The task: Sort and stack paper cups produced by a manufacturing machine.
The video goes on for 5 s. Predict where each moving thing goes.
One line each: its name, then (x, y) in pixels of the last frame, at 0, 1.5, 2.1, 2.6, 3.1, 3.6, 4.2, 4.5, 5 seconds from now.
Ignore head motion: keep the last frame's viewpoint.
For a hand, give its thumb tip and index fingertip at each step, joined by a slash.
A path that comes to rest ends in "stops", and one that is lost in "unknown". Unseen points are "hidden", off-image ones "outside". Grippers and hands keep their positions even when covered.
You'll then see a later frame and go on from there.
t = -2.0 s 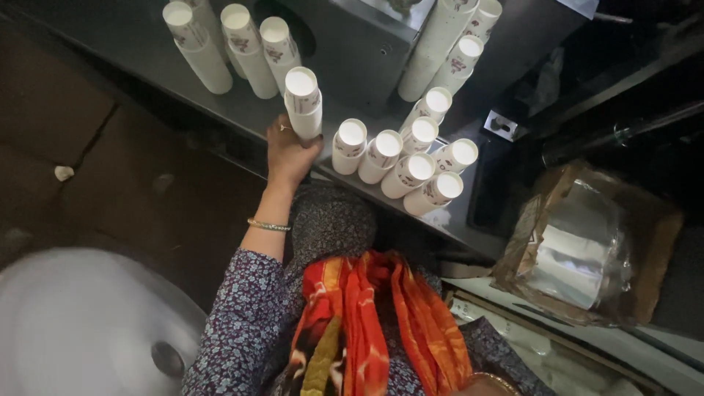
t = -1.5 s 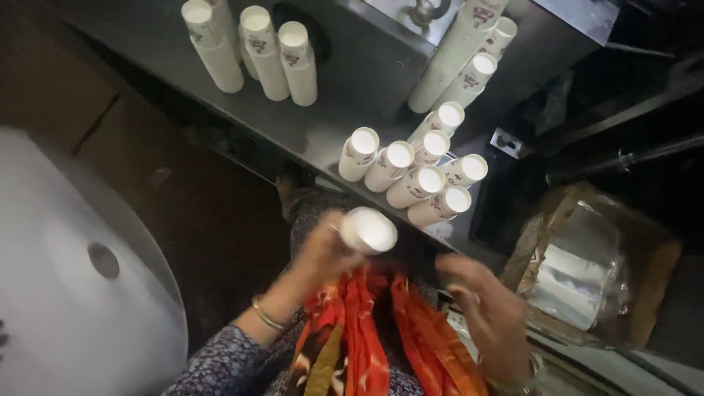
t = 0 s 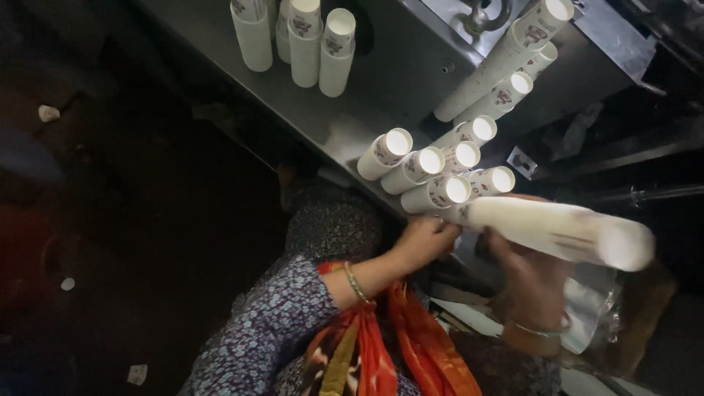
stack of white paper cups: (550, 229) (467, 219) (503, 203) stops
stack of white paper cups: (337, 53) (337, 53) (337, 53) (337, 53) (354, 52) (318, 129) (450, 222) (446, 200) (447, 195)
left hand: (459, 228)/(452, 242) (451, 232)/(445, 243) (441, 233)/(426, 222) (422, 221)/(416, 219) (354, 80)/(342, 69) (333, 152)/(313, 132) (431, 236)/(423, 209) (409, 216)/(403, 210) (425, 209)/(418, 218)
right hand: (488, 230)/(514, 202) (464, 228)/(484, 203) (501, 278)/(519, 251) (450, 247)/(467, 229) (437, 242)/(457, 229) (447, 252)/(468, 232) (451, 238)/(468, 204) (444, 211)/(470, 180) (438, 205)/(468, 179)

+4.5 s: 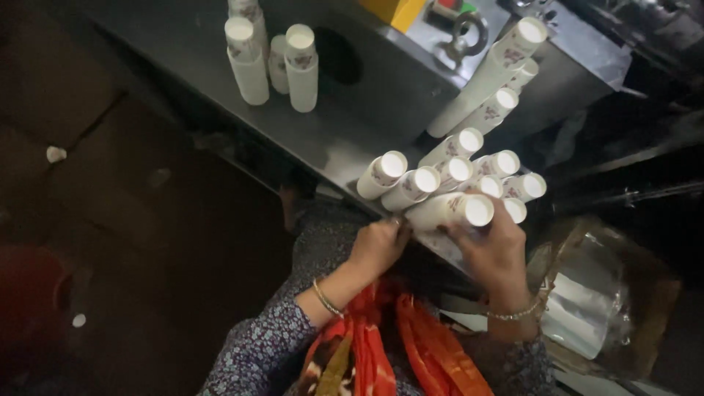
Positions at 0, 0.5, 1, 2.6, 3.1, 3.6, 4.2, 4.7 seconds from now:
stack of white paper cups: (445, 212) (446, 207) (436, 199) stops
short stack of paper cups: hidden hidden (500, 221) (322, 118) stops
long stack of white paper cups: hidden hidden hidden hidden hidden outside (471, 269) (525, 257)
left hand: (410, 230)/(404, 225) (424, 223)/(418, 232) (424, 225)/(415, 242) (310, 147)/(295, 142) (273, 151)/(268, 156) (381, 185)/(392, 183) (406, 216)/(405, 212) (456, 256)/(452, 234)
right hand: (442, 226)/(465, 194) (436, 220)/(464, 193) (473, 234)/(511, 205) unknown

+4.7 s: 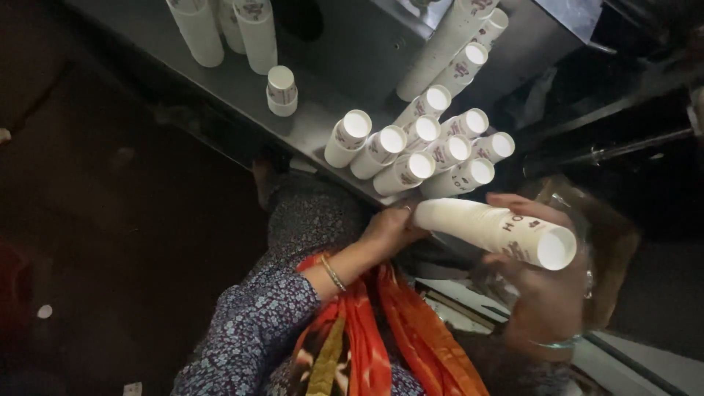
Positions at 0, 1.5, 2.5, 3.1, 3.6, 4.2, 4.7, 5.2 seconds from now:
long stack of white paper cups: (495, 229) (481, 178) (494, 231) (439, 188) (445, 186) (431, 181) (431, 181) (442, 187)
left hand: (429, 233)/(425, 210) (408, 213)/(430, 201) (435, 215)/(433, 211) (404, 209)/(402, 203) (428, 207)/(421, 214) (367, 198)/(362, 201) (323, 166)/(330, 159) (402, 215)/(429, 200)
right hand: (481, 247)/(517, 210) (437, 196)/(460, 178) (459, 236)/(480, 220) (419, 212)/(428, 197) (441, 203)/(469, 172) (439, 250)/(455, 218) (467, 212)/(498, 185) (441, 201)/(472, 179)

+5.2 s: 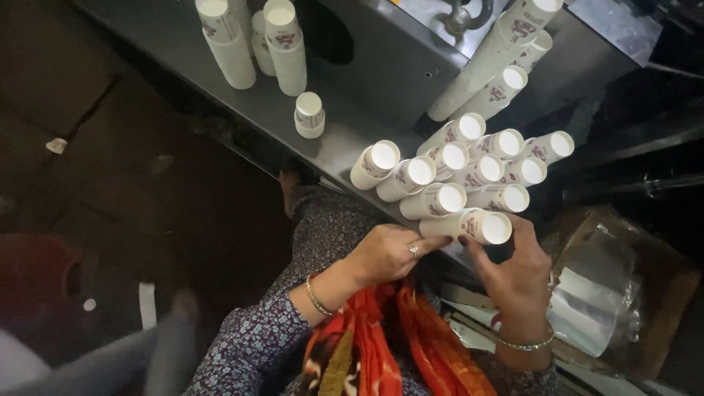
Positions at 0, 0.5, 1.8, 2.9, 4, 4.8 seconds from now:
stack of white paper cups: (285, 46) (285, 46) (285, 46) (285, 46) (319, 90) (490, 242)
short stack of paper cups: (309, 114) (309, 114) (323, 110) (466, 259) (455, 255) hidden
long stack of white paper cups: (466, 227) (468, 229) (516, 234) stops
left hand: (424, 249)/(452, 236) (431, 251)/(461, 242) (327, 129)/(307, 108) (434, 278)/(436, 245) (326, 129)/(306, 105) (436, 248)/(433, 226)
right hand: (465, 237)/(500, 216) (465, 238)/(498, 219) (450, 267)/(466, 246) (468, 277)/(489, 245) (437, 265)/(458, 247) (481, 259)/(502, 225)

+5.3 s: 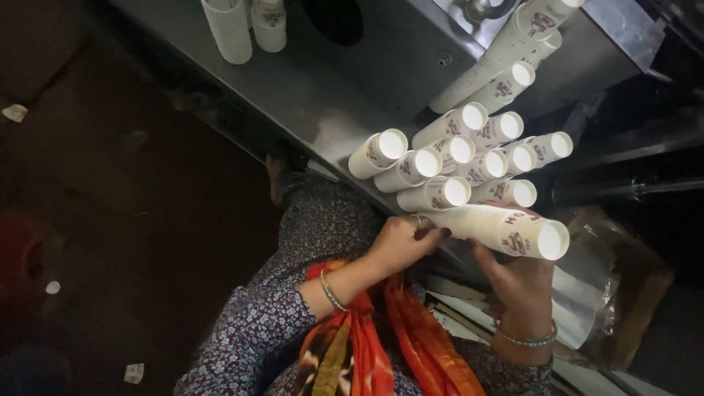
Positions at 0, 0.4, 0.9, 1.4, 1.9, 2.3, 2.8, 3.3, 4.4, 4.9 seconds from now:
stack of white paper cups: (484, 227) (482, 223) (468, 217) stops
long stack of white paper cups: (511, 228) (511, 228) (511, 228) (511, 228) (511, 228) (511, 228) (511, 228) (511, 228) (488, 242) (489, 243)
stack of white paper cups: hidden hidden (446, 287) (342, 171) (315, 94) (324, 95) stops
clear plastic sleeve: hidden hidden hidden hidden (633, 275) (600, 318) (479, 333) (549, 327) (430, 274) (459, 344)
left hand: (444, 232)/(439, 228) (448, 232)/(442, 235) (416, 291)/(422, 266) (344, 196)/(333, 166) (315, 123)/(295, 108) (384, 209)/(388, 204) (487, 316)/(484, 309) (474, 328)/(478, 327) (431, 240)/(425, 238) (455, 307)/(482, 300)
right hand: (470, 241)/(497, 210) (472, 238)/(502, 209) (424, 305)/(432, 269) (581, 265)/(593, 257) (656, 285)/(658, 278) (631, 318)/(629, 312) (484, 340)/(483, 332) (579, 331)/(599, 337) (505, 259)/(529, 249) (467, 333)/(462, 321)

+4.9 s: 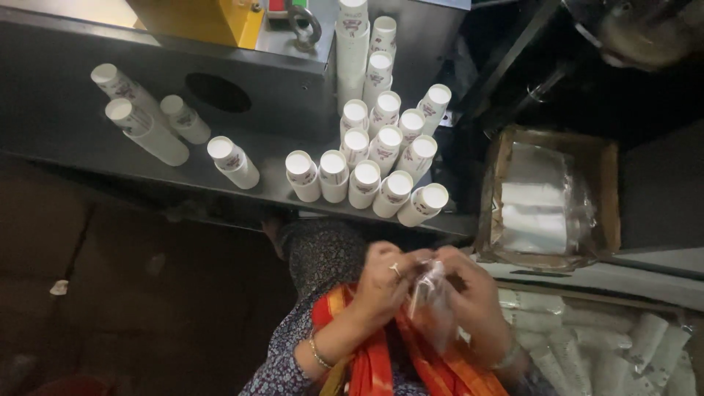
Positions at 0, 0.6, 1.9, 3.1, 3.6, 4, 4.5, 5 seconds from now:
long stack of white paper cups: (422, 205) (422, 205) (435, 319) hidden hidden hidden hidden hidden
clear plastic sleeve: (431, 299) (469, 342) (442, 302) hidden hidden hidden hidden hidden
clear plastic sleeve: hidden hidden hidden (555, 194) (477, 292) (427, 277) (468, 244) (472, 273)
left hand: (416, 271)/(431, 253) (441, 319)/(434, 318) (441, 300)/(449, 276) (404, 252)/(406, 255) (439, 252)/(446, 249) (419, 244)/(420, 256) (401, 246)/(398, 250) (420, 261)/(431, 248)
right hand: (431, 286)/(424, 278) (418, 257)/(426, 264) (474, 248)/(478, 244) (518, 190)/(521, 185) (482, 271)/(484, 271) (432, 271)/(436, 270) (500, 245)/(504, 257) (431, 258)/(414, 242)

